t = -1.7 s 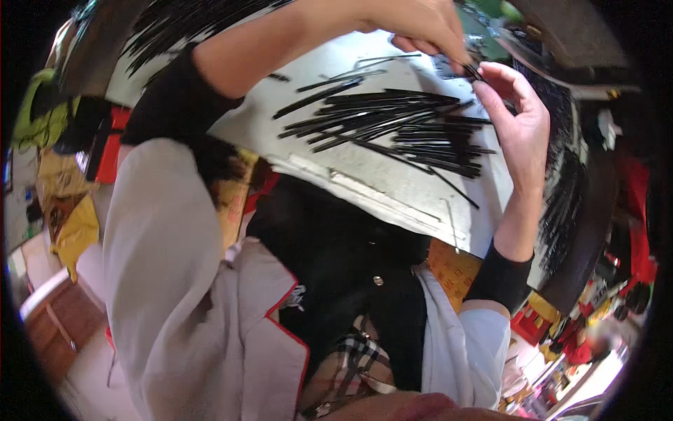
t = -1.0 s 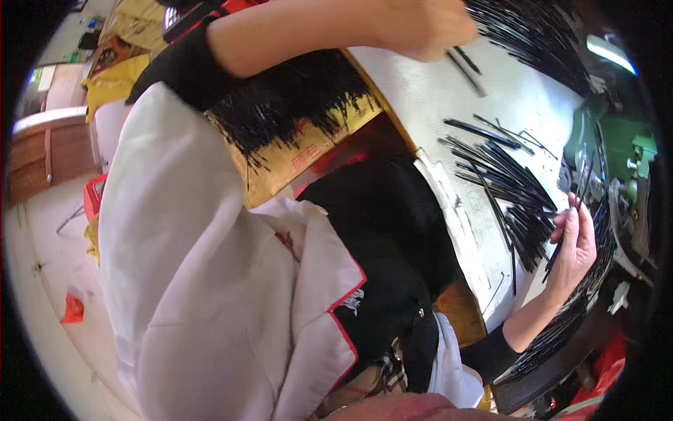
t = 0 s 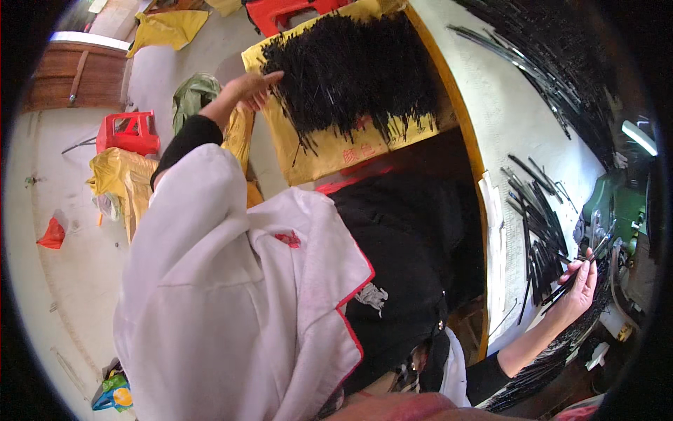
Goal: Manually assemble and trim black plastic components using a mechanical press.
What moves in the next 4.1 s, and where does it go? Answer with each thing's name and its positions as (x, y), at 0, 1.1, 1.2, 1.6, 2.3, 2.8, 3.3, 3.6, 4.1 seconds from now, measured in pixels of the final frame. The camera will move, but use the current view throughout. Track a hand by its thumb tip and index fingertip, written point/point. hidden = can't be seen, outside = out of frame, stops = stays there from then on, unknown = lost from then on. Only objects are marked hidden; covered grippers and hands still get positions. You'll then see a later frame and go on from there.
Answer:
folded black umbrella rib assembly: (576, 272) (573, 263) (572, 262) (572, 263) (571, 262) (572, 260) (569, 256) (569, 264) (570, 268)
bundle of long thin black ribs: (286, 89) (283, 93) (283, 92) (283, 96) (288, 94) (274, 95) (268, 79) (252, 74) (230, 57)
left hand: (281, 75)/(264, 98) (281, 75)/(279, 87) (285, 75)/(282, 86) (291, 77)/(291, 81) (298, 73)/(302, 74) (284, 69)/(282, 81) (282, 75)/(269, 80) (266, 68)/(257, 63) (254, 62)/(251, 57)
right hand: (587, 264)/(590, 249) (579, 258)/(579, 243) (578, 259)/(579, 244) (577, 258)/(578, 243) (578, 258)/(578, 243) (578, 255)/(579, 241) (574, 256)/(574, 242) (577, 263)/(578, 248) (579, 258)/(581, 243)

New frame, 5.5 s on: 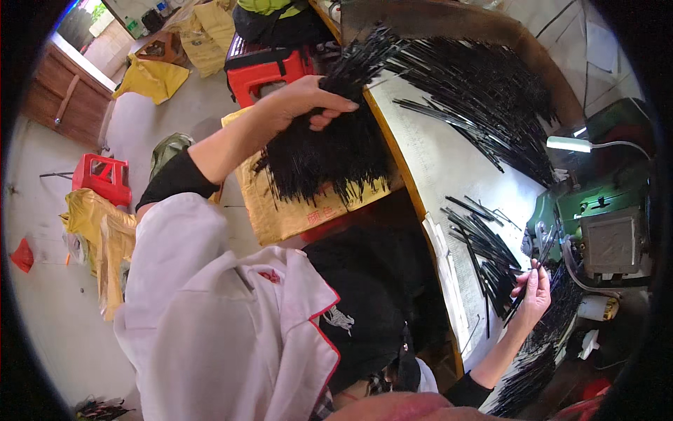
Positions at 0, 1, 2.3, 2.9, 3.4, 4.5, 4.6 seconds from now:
bundle of long thin black ribs: (324, 93) (438, 104) (415, 41) (455, 63) (416, 60) (481, 174) (481, 176)
left hand: (355, 108)/(331, 107) (493, 4)/(485, 14) (438, 17)/(436, 22) (483, 69)/(472, 67) (437, 86)/(422, 76) (481, 194)/(502, 163) (480, 193)/(500, 164)

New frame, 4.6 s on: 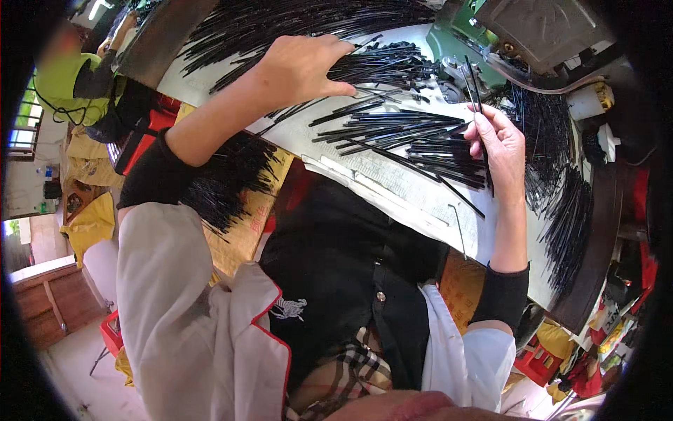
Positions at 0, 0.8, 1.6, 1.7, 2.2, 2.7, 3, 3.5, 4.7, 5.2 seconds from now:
bundle of long thin black ribs: (339, 73) (348, 95) stops
small bunch of black ribs: hidden (315, 50) (310, 50) (316, 49) (298, 58) (287, 58) (291, 59) (301, 51) (355, 36) (354, 41)
left hand: (351, 88)/(349, 45) (294, 61)/(296, 52) (300, 55)/(301, 44) (305, 56)/(307, 45) (287, 63)/(282, 46) (279, 70)/(279, 56) (278, 69)/(276, 59) (275, 72)/(283, 59) (415, 20)/(410, 1) (420, 18)/(430, 3)

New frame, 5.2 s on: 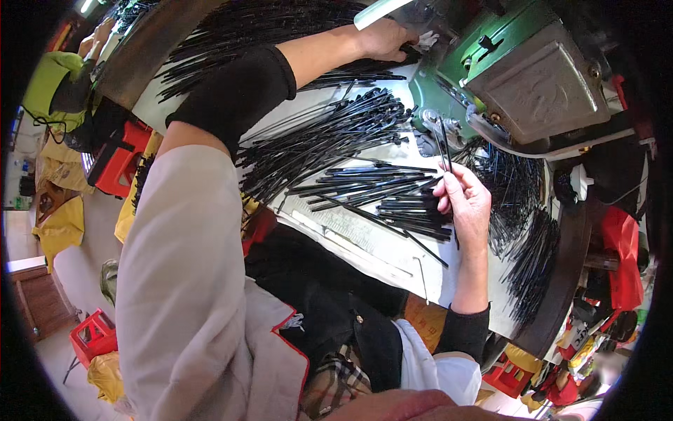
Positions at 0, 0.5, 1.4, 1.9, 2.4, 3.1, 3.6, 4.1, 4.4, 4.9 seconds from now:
folded black umbrella rib assembly: (450, 178) (449, 175) (447, 180) (450, 185) (436, 190) (397, 155) (407, 155) (429, 192) stops
long thin black rib: hidden hidden (295, 128) (299, 107) (313, 96) (301, 116) (294, 117) (326, 96) (362, 122) (368, 137)
left hand: (405, 57)/(418, 42) (395, 46)/(413, 23) (358, 104)/(351, 103) (363, 87)/(365, 87) (374, 74)/(378, 79) (355, 93)/(362, 91) (348, 97)/(352, 95) (393, 83)/(388, 84) (428, 111)/(428, 107) (440, 121)/(440, 118)
right hand: (448, 176)/(440, 164) (446, 175)/(439, 162) (443, 178)/(437, 164) (447, 178)/(439, 165) (438, 173)/(429, 167) (395, 130)/(388, 112) (409, 131)/(404, 111) (431, 168)/(420, 150) (430, 170)/(422, 154) (433, 167)/(425, 154)

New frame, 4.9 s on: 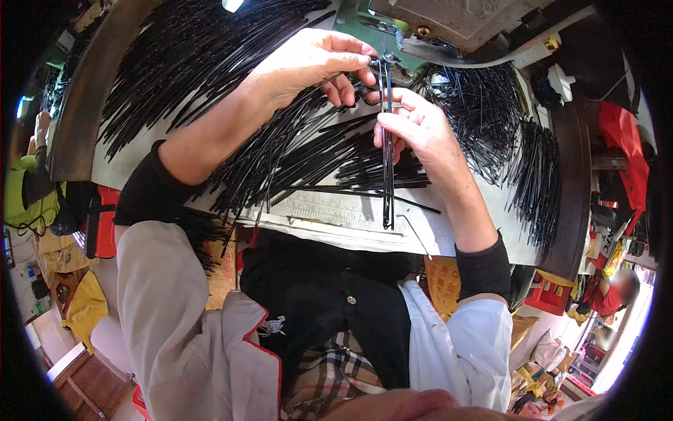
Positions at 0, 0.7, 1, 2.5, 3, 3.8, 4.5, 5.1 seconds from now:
folded black umbrella rib assembly: (386, 141) (395, 134) (395, 135) (392, 129) (389, 130) (439, 146) (533, 156) hidden
long thin black rib: (302, 109) (320, 104) (318, 108) (336, 128) (336, 129) (435, 148) (533, 158) hidden
left hand: (371, 62)/(374, 59) (390, 54)/(393, 50) (392, 54)/(392, 53) (394, 59)/(381, 78) (392, 61)/(381, 78) (381, 77)/(368, 88) (350, 104)/(334, 100) (310, 116)/(309, 101)
right hand: (382, 114)/(371, 103) (394, 100)/(382, 89) (395, 103)/(383, 94) (394, 80)/(387, 84) (392, 81)/(383, 85) (428, 93)/(419, 106) (522, 140)/(527, 128) (368, 209)/(356, 151)

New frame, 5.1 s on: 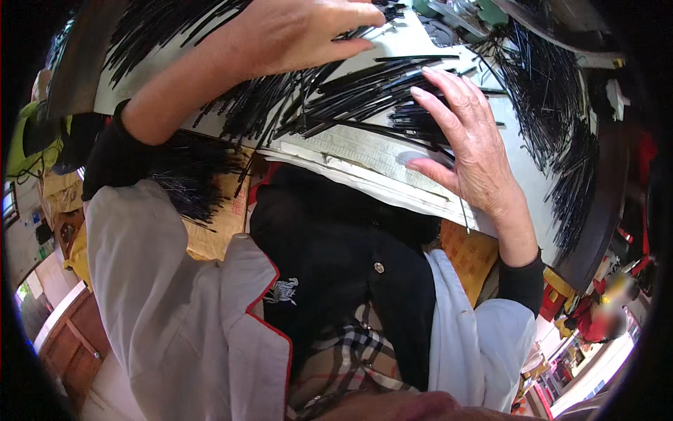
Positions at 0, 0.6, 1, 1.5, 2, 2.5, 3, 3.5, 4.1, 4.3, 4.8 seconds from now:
pile of short black struts: (389, 97) (371, 98) (381, 105) (394, 109) stops
short black strut: hidden hidden hidden (369, 61) (395, 46) (375, 5) (391, 20) (407, 27) (446, 12) (440, 19) (428, 23)
thin black wire: hidden hidden hidden hidden hidden (528, 78) (513, 96) (455, 63) (484, 66) (483, 59) (481, 55)
left hand: (369, 39)/(369, 21) (339, 22)/(353, 6) (347, 32)/(344, 19) (351, 57)/(348, 51) (378, 41)/(374, 35) (367, 6)/outside (405, 23)/(393, 20) (440, 25)/(428, 26) (453, 18)/(446, 28) (454, 14)/(442, 24) (457, 14)/(442, 31)
right hand: (414, 161)/(415, 92) (347, 142)/(332, 82) (382, 134)/(380, 75) (416, 152)/(413, 88) (496, 79)/(489, 66) (526, 77)/(527, 72) (519, 100)/(516, 97) (460, 64)/(451, 56) (487, 64)/(468, 55) (486, 54)/(467, 44) (483, 48)/(465, 37)

